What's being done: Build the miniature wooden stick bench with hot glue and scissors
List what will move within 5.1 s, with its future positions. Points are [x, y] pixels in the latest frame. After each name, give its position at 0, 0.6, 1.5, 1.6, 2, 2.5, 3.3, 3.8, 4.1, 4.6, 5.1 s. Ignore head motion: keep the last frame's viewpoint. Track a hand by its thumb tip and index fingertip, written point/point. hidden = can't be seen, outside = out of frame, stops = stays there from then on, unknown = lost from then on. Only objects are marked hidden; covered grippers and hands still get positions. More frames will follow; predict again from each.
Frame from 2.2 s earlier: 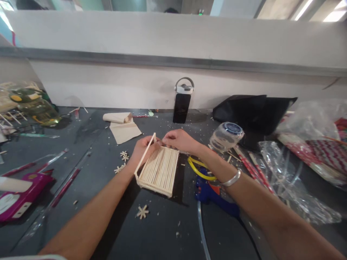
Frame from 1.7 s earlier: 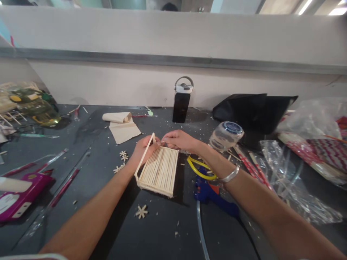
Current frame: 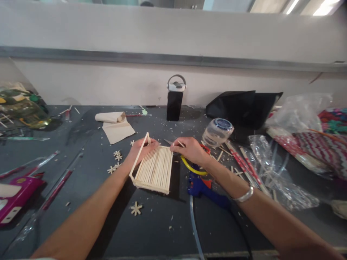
short wooden stick: [181, 144] [191, 146] [201, 174] [203, 176] [209, 180] [191, 124] [146, 128] [152, 135] [155, 136] stops
blue hot glue gun: [202, 190] [202, 190] [202, 190] [202, 190] [202, 190] [202, 190] [202, 190] [202, 190] [202, 190] [235, 198] [190, 142]
left hand: [160, 144]/[158, 145] [143, 136]/[143, 138] [204, 191]/[201, 191] [206, 192]/[196, 205] [189, 198]/[179, 212] [139, 124]/[141, 116] [147, 132]/[148, 127] [150, 147]/[155, 143] [153, 146]/[155, 144] stops
right hand: [170, 149]/[172, 150] [184, 133]/[178, 136] [208, 148]/[195, 149] [214, 151]/[201, 153] [223, 161]/[217, 170] [201, 126]/[200, 124] [212, 142]/[210, 141] [210, 193]/[199, 174] [225, 179]/[216, 167] [239, 205]/[223, 172] [187, 141]/[188, 131]

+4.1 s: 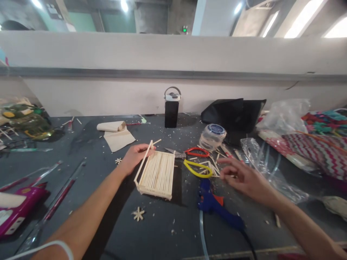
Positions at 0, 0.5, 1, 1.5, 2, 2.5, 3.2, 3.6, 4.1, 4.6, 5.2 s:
blue hot glue gun: [213, 204] [232, 199] [186, 146] [174, 143] [174, 143] [175, 144] [184, 138] [201, 150] [201, 151] [202, 151] [208, 190]
right hand: [223, 181]/[213, 170] [238, 206]/[220, 174] [184, 146]/[185, 137] [171, 144]/[175, 139] [170, 144]/[174, 140] [170, 144]/[175, 143] [180, 139]/[185, 137] [196, 149]/[200, 148] [196, 151]/[203, 155] [196, 151]/[203, 154] [216, 192]/[199, 173]

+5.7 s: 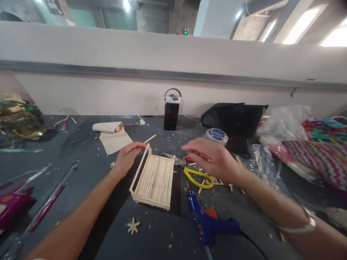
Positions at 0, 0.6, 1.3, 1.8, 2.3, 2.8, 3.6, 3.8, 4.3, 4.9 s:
short wooden stick: [149, 139] [165, 143] [160, 152] [160, 153] [161, 153] [161, 152] [163, 152] [163, 152] [168, 155] [169, 154]
left hand: [143, 148]/[148, 148] [150, 153]/[152, 145] [153, 153]/[154, 154] [153, 153]/[154, 154] [154, 153]/[155, 154] [154, 154]/[155, 154] [153, 155]/[156, 153] [144, 150]/[149, 140] [169, 151]/[174, 143] [164, 151]/[179, 141]
right hand: [191, 155]/[180, 151] [174, 141]/[173, 145] [169, 151]/[168, 156] [168, 151]/[168, 157] [167, 151]/[168, 157] [168, 151]/[167, 157] [176, 160]/[174, 158] [174, 161]/[172, 159] stops

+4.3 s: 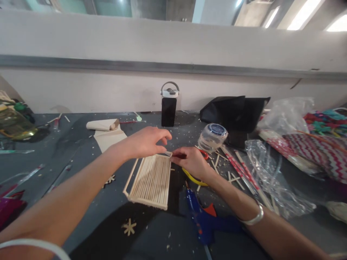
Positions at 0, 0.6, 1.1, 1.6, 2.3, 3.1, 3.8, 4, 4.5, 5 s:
short wooden stick: [165, 152] [166, 152] [166, 152] [166, 152] [166, 152] [167, 153] [159, 150] [159, 150] [153, 149] [153, 149]
left hand: [165, 148]/[171, 140] [160, 149]/[176, 138] [161, 149]/[174, 138] [162, 150]/[174, 139] [161, 149]/[175, 142] [163, 150]/[174, 142] [139, 144]/[146, 140] [148, 154]/[150, 148] [149, 154]/[151, 152] [149, 154]/[151, 152]
right hand: [171, 158]/[169, 157] [173, 158]/[170, 158] [172, 158]/[170, 159] [173, 157]/[170, 160] [174, 158]/[171, 160] [173, 157]/[170, 159] [176, 158]/[172, 154] [175, 152]/[172, 148] [156, 149]/[158, 152] [158, 149]/[158, 153]

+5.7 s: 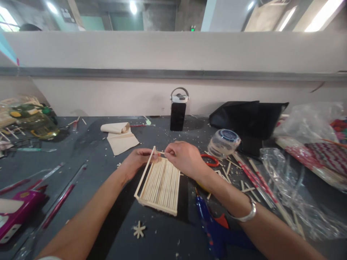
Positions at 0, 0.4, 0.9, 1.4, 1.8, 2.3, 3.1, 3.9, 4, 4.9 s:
right hand: [169, 152]/[167, 157] [169, 152]/[167, 157] [179, 147]/[176, 149] [186, 156]/[183, 158] [184, 159]/[181, 162] [184, 159]/[181, 163] [183, 160]/[177, 154] [192, 133]/[207, 146] [190, 134]/[199, 147] [171, 154]/[169, 158]

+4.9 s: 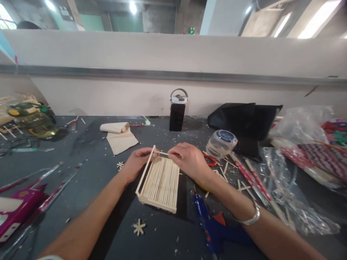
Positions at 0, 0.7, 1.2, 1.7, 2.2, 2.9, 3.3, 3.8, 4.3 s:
miniature wooden stick bench: [160, 183] [160, 183] [160, 183] [160, 183] [161, 183] [160, 184] [159, 183] [163, 159] [167, 153]
short wooden stick: [165, 153] [164, 153] [168, 154] [168, 154] [168, 154] [168, 154] [168, 154] [152, 140] [150, 146]
blue hot glue gun: [215, 228] [215, 228] [215, 228] [215, 228] [215, 228] [230, 204] [216, 229] [206, 166] [213, 145]
left hand: [159, 155]/[159, 154] [157, 155]/[159, 150] [141, 143]/[137, 156] [149, 150]/[151, 154] [153, 158]/[158, 153] [157, 159]/[161, 156] [156, 158]/[158, 156] [147, 150]/[150, 148] [152, 163]/[152, 159]
right hand: [171, 154]/[169, 158] [170, 152]/[169, 148] [185, 137]/[190, 149] [235, 181]/[243, 192] [236, 236]/[217, 209] [233, 218]/[224, 200] [196, 230]/[193, 224] [191, 167]/[195, 168] [200, 142]/[200, 148]

